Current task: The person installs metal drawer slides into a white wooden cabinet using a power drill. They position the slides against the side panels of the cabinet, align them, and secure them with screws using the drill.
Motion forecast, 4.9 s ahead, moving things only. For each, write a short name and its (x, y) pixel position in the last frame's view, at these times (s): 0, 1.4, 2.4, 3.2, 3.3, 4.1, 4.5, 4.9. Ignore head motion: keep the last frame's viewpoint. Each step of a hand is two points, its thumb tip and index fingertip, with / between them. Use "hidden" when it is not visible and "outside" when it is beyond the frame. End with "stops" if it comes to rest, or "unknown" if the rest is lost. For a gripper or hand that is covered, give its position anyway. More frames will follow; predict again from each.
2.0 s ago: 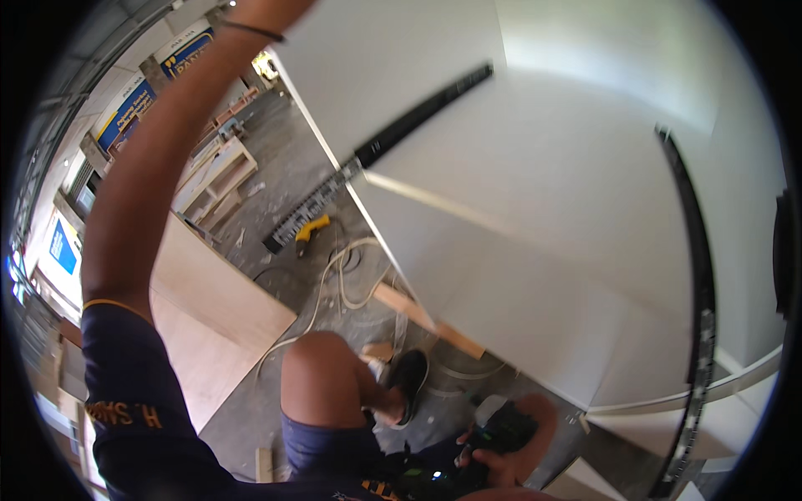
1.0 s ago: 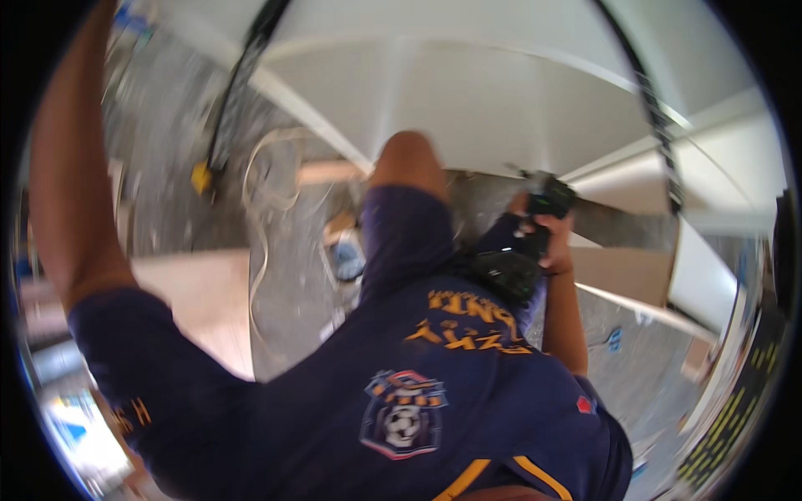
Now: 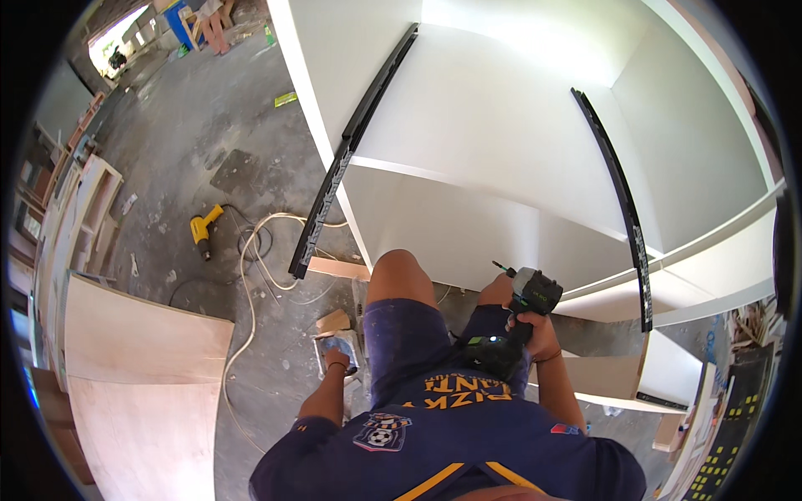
black and green cordless drill: (516, 323) (508, 325) (495, 320) (512, 284) (542, 260) (463, 78) (448, 74) (445, 73)
small metal screw: hidden hidden (442, 249) (442, 197) (456, 144) (438, 34) (424, 35) (424, 35)
left hand: (342, 353)/(341, 352) (353, 323)/(348, 323) (436, 244)/(446, 249) (391, 301)/(406, 297) (323, 276)/(343, 275) (340, 126)/(337, 112) (333, 136)/(330, 124) (330, 138)/(328, 124)
right hand: (523, 315)/(514, 300) (500, 329)/(504, 307) (479, 331)/(498, 285) (506, 297)/(505, 254) (540, 271)/(527, 227) (476, 46)/(467, 51) (459, 41)/(452, 46) (455, 39)/(446, 45)

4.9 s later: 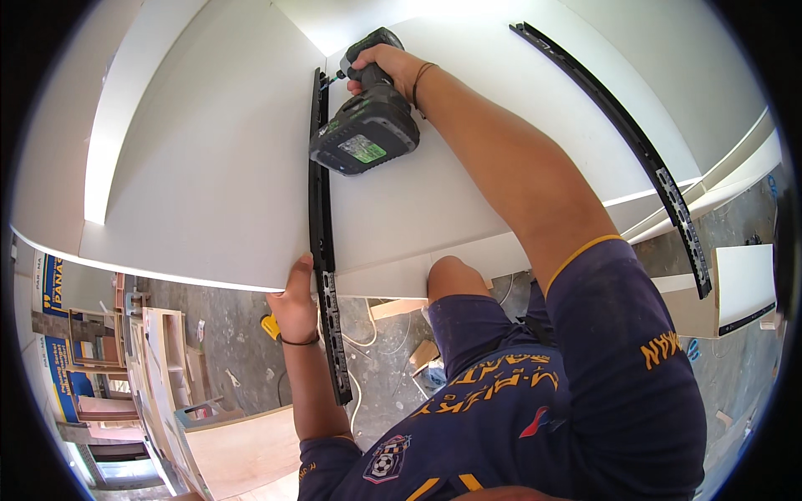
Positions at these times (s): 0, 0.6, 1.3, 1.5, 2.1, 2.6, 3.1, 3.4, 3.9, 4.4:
black and green cordless drill: (371, 100) (364, 103) (382, 97) (380, 98) (382, 94) (378, 91) stops
left hand: (304, 258)/(296, 245) (265, 326)/(257, 313) (349, 208)/(336, 197) (347, 209)/(335, 201) (348, 207)/(335, 200) (348, 207)/(335, 201) (347, 206)/(335, 201) (353, 260)/(345, 243) (279, 266)/(254, 239) (282, 271)/(262, 243)

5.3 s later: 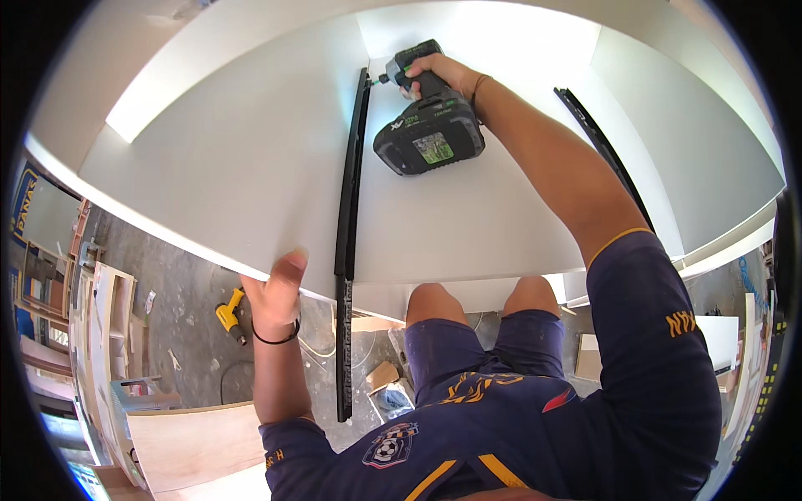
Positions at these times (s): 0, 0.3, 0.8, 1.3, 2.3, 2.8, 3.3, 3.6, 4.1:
black and green cordless drill: (426, 106) (416, 106) (471, 135) (611, 305) (450, 98) (454, 105) (444, 98) (429, 92) (425, 90)
black metal drawer slide: (346, 238) (346, 238) (347, 226) (348, 183) (347, 225) (348, 239) stops
left hand: (293, 259)/(281, 223) (300, 245)/(286, 210) (370, 386)/(294, 291) (347, 276)/(316, 261) (343, 360)/(338, 367) (334, 386)/(315, 357) (307, 213)/(275, 183) (295, 222)/(288, 199) (291, 231)/(285, 209)
right hand: (406, 73)/(404, 77) (404, 73)/(402, 77) (458, 78)/(444, 79) (619, 300)/(588, 250) (403, 57)/(409, 67) (412, 72)/(421, 86) (422, 69)/(413, 70) (404, 65)/(397, 69) (401, 61)/(395, 65)

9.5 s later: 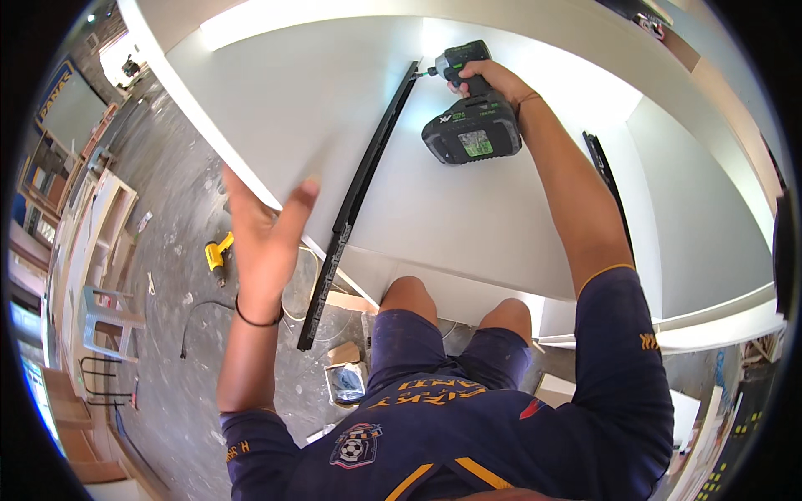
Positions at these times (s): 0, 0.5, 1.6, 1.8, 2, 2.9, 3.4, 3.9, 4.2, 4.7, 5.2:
black and green cordless drill: (472, 103) (466, 111) (484, 110) (487, 109) (484, 108) (481, 117) (467, 111) (458, 112) (455, 110) (451, 110) (443, 117)
left hand: (294, 184)/(274, 157) (435, 119)/(438, 117) (398, 70)/(407, 66) (392, 70)/(405, 64) (392, 69)/(407, 64) (420, 72)/(425, 69) (391, 117)/(385, 117) (386, 115)/(388, 113) (379, 114)/(389, 109) (377, 114)/(384, 111) (371, 196)/(376, 160)
right hand: (460, 74)/(451, 76) (462, 81)/(451, 82) (477, 79)/(458, 77) (479, 80)/(458, 77) (480, 80)/(460, 77) (478, 81)/(463, 81) (471, 78)/(459, 77) (465, 75)/(454, 75) (462, 74)/(452, 75) stops

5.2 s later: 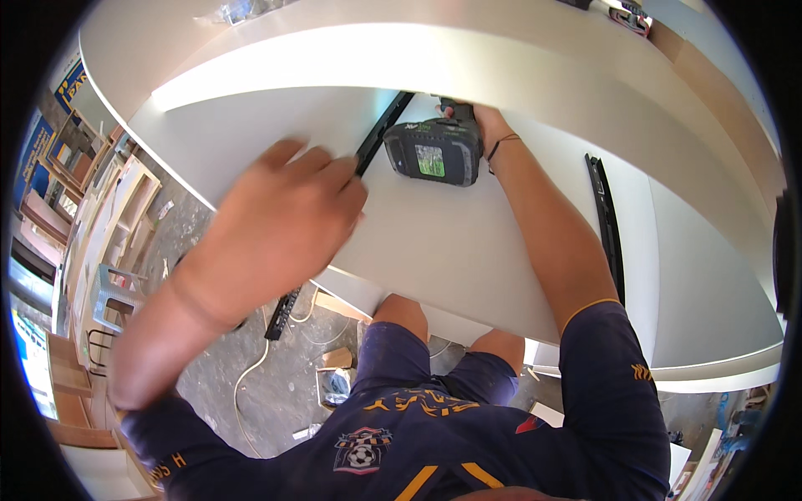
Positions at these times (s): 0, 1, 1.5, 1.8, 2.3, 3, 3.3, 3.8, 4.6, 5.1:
black and green cordless drill: (441, 135) (451, 136) (450, 137) (449, 139) (461, 131) (517, 193) (509, 387) (529, 460) (503, 464) hidden
black metal drawer slide: (370, 148) (370, 148) (370, 148) (370, 148) (370, 148) (366, 175) (377, 154) (364, 148) stops
left hand: (334, 216)/(339, 183) (267, 192)/(257, 179) (260, 194)/(258, 188) (262, 198)/(258, 189) (283, 187)/(282, 164) (345, 263)/(316, 215) (360, 230)/(335, 208) (527, 309)/(535, 254) (615, 320)/(620, 259) (621, 316)/(612, 276)
right hand: (455, 95)/(447, 97) (453, 95)/(448, 94) (449, 93)/(447, 96) (450, 89)/(446, 95) (460, 99)/(451, 100) (516, 141)/(496, 144) (514, 379)/(518, 330) (521, 457)/(542, 449) (501, 449)/(508, 447) (508, 447)/(509, 442)

